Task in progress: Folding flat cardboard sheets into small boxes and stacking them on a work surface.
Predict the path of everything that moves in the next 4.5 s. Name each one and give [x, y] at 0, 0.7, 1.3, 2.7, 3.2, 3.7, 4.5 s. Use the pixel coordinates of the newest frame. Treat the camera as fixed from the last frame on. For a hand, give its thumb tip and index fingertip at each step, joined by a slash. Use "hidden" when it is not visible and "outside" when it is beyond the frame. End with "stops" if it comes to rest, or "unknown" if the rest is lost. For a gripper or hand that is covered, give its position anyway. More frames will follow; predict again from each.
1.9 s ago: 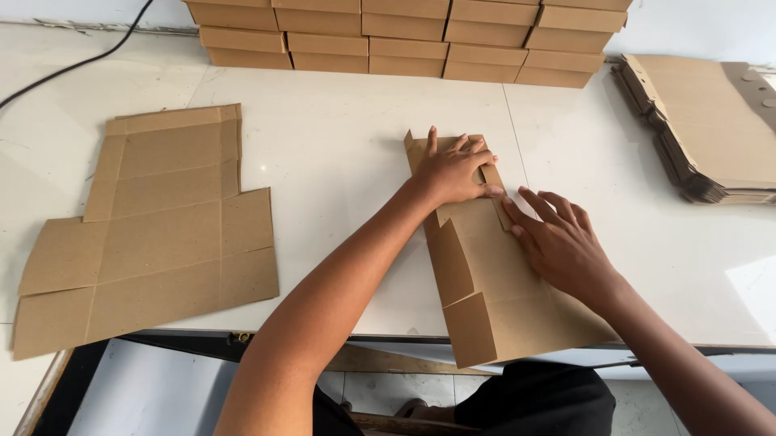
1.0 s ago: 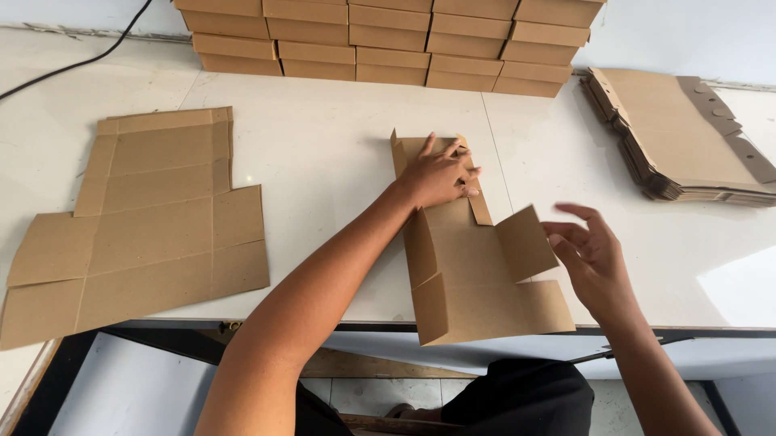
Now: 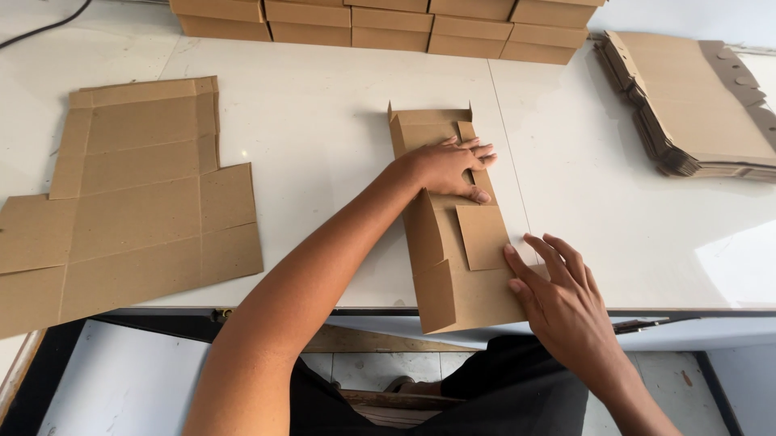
brown cardboard box with hinged lid: [458, 222] [462, 223] [454, 218] [464, 223] [461, 214] [443, 184] [453, 134]
left hand: [489, 203]/[494, 159] [486, 218]/[497, 154] [484, 213]/[495, 154] [412, 253]/[426, 194] [461, 319]/[434, 249] [414, 218]/[399, 156] [425, 144]/[391, 80]
right hand: [514, 284]/[506, 251] [586, 308]/[597, 223] [508, 291]/[506, 280] [542, 309]/[566, 220] [525, 280]/[525, 245] [501, 206]/[506, 170] [482, 138]/[478, 113]

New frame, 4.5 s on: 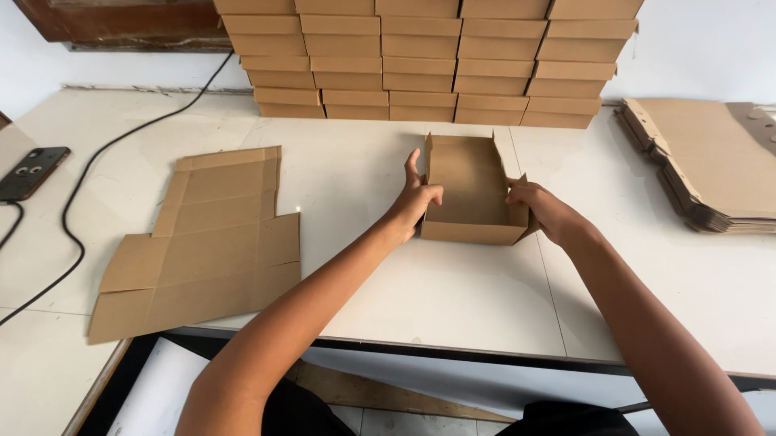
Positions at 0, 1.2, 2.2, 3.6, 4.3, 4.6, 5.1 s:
brown cardboard box with hinged lid: [469, 194] [463, 186] [457, 183] [472, 195] [479, 210] [481, 216] [476, 223]
left hand: [442, 202]/[416, 150] [410, 150]/[398, 105] [403, 141]/[406, 112] [415, 164]/[449, 144] [427, 158]/[437, 160] [438, 169]/[434, 131] [421, 163]/[436, 131]
right hand: [493, 198]/[493, 176] [498, 189]/[521, 129] [494, 185]/[521, 125] [522, 172]/[520, 121] [532, 153]/[557, 141] [545, 150]/[533, 126] [544, 301]/[570, 201]

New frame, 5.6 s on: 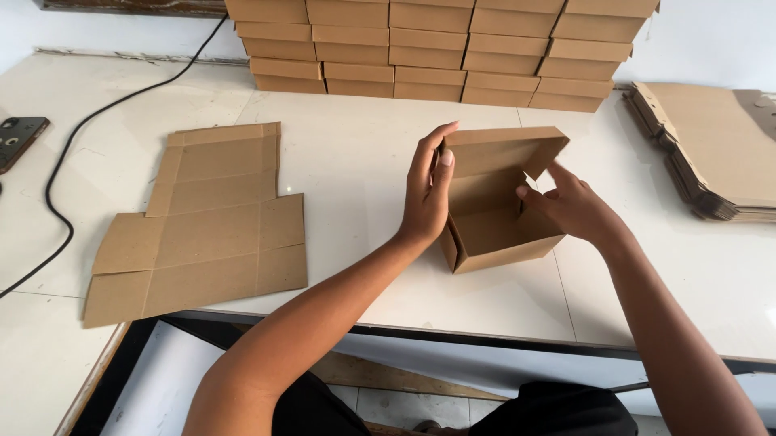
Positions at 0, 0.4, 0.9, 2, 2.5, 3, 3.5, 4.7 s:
brown cardboard box with hinged lid: [497, 197] [497, 192] [501, 213] [515, 216] [509, 220] [517, 229] [508, 229] [505, 225]
left hand: [445, 155]/[453, 127] [446, 144]/[454, 117] [455, 163]/[460, 141] [457, 197]/[458, 171] [440, 188]/[443, 174] [442, 271]/[462, 188] [469, 264]/[474, 205] [457, 247]/[457, 178]
right hand: [524, 197]/[536, 161] [546, 187]/[542, 202] [550, 196]/[540, 179] [561, 212]/[555, 193] [560, 208]/[552, 214] [563, 214]/[545, 183] [580, 225]/[571, 174] [550, 254]/[544, 218]

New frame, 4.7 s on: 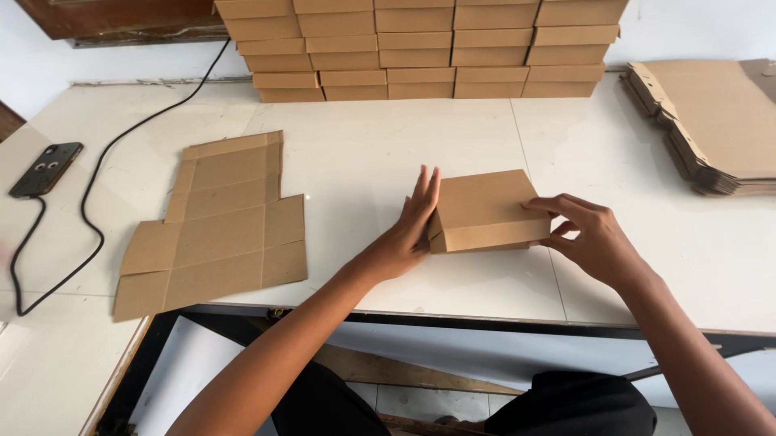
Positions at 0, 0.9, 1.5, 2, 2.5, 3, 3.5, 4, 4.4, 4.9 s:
brown cardboard box with hinged lid: [486, 213] [482, 210] [484, 209] [480, 192] outside outside outside stops
flat creased cardboard box blank: [224, 222] [224, 222] [224, 222] [224, 222] [224, 222] [224, 222] [224, 222] [219, 213] [227, 224] [385, 169]
left hand: [443, 237]/[437, 171] [436, 236]/[433, 188] [440, 235]/[439, 205] [437, 208]/[441, 197] [271, 4]/outside outside outside [259, 289]/[264, 227] [242, 267]/[256, 266] [462, 249]/[456, 243]
right hand: [539, 240]/[529, 205] [523, 259]/[524, 209] [538, 236]/[535, 209] [525, 217]/[528, 187] [401, 21]/outside outside outside [461, 236]/[449, 222] [525, 318]/[508, 300] [512, 314]/[557, 258]

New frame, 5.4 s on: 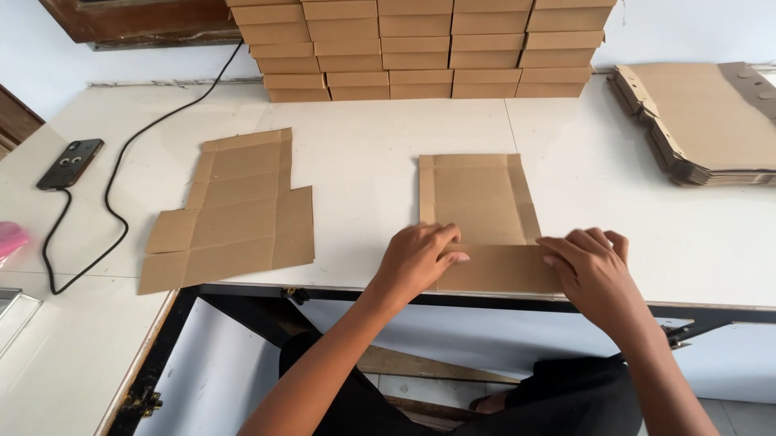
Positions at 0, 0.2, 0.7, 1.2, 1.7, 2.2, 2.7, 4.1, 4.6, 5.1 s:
flat creased cardboard box blank: [475, 226] [474, 221] [485, 224] [482, 224] [487, 224] [488, 218] [481, 221] [479, 204] [474, 218] [478, 225]
left hand: [465, 258]/[447, 245] [466, 248]/[461, 225] [451, 248]/[452, 222] [454, 237]/[451, 209] [472, 191]/[468, 171] [449, 162]/[443, 146] [466, 313]/[495, 265] [453, 214]/[449, 189] [456, 237]/[459, 209] [465, 250]/[462, 217]
right hand: [552, 257]/[539, 243] [524, 261]/[508, 234] [528, 257]/[534, 225] [514, 265]/[518, 231] [494, 189]/[511, 182] [491, 161]/[501, 142] [501, 188]/[504, 164] [519, 216]/[525, 188] [485, 242]/[480, 217] [513, 237]/[526, 211]

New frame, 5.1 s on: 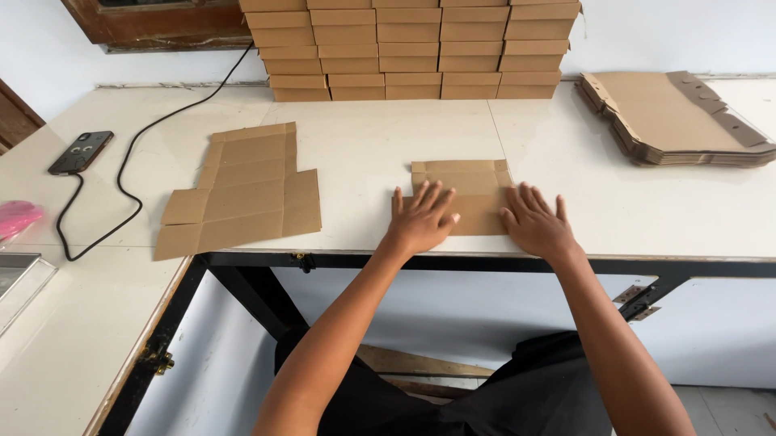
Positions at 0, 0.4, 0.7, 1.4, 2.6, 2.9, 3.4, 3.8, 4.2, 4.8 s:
flat creased cardboard box blank: [467, 200] [470, 199] [474, 197] [471, 200] [473, 213] [474, 218] [470, 219] [475, 215] [477, 217] [472, 225]
left hand: [456, 216]/[453, 191] [443, 204]/[437, 181] [478, 218]/[454, 187] [469, 259]/[462, 214] [463, 187]/[457, 148] [478, 170]/[466, 149] [462, 161]/[464, 156] [437, 151]/[429, 157] [435, 136]/[428, 121] [469, 200]/[463, 173]
right hand: [499, 209]/[509, 189] [489, 217]/[499, 192] [484, 217]/[505, 191] [524, 229]/[528, 234] [465, 155]/[476, 139] [472, 161]/[463, 154] [462, 154]/[463, 146] [492, 152]/[494, 154] [490, 153]/[491, 143] [498, 196]/[492, 192]

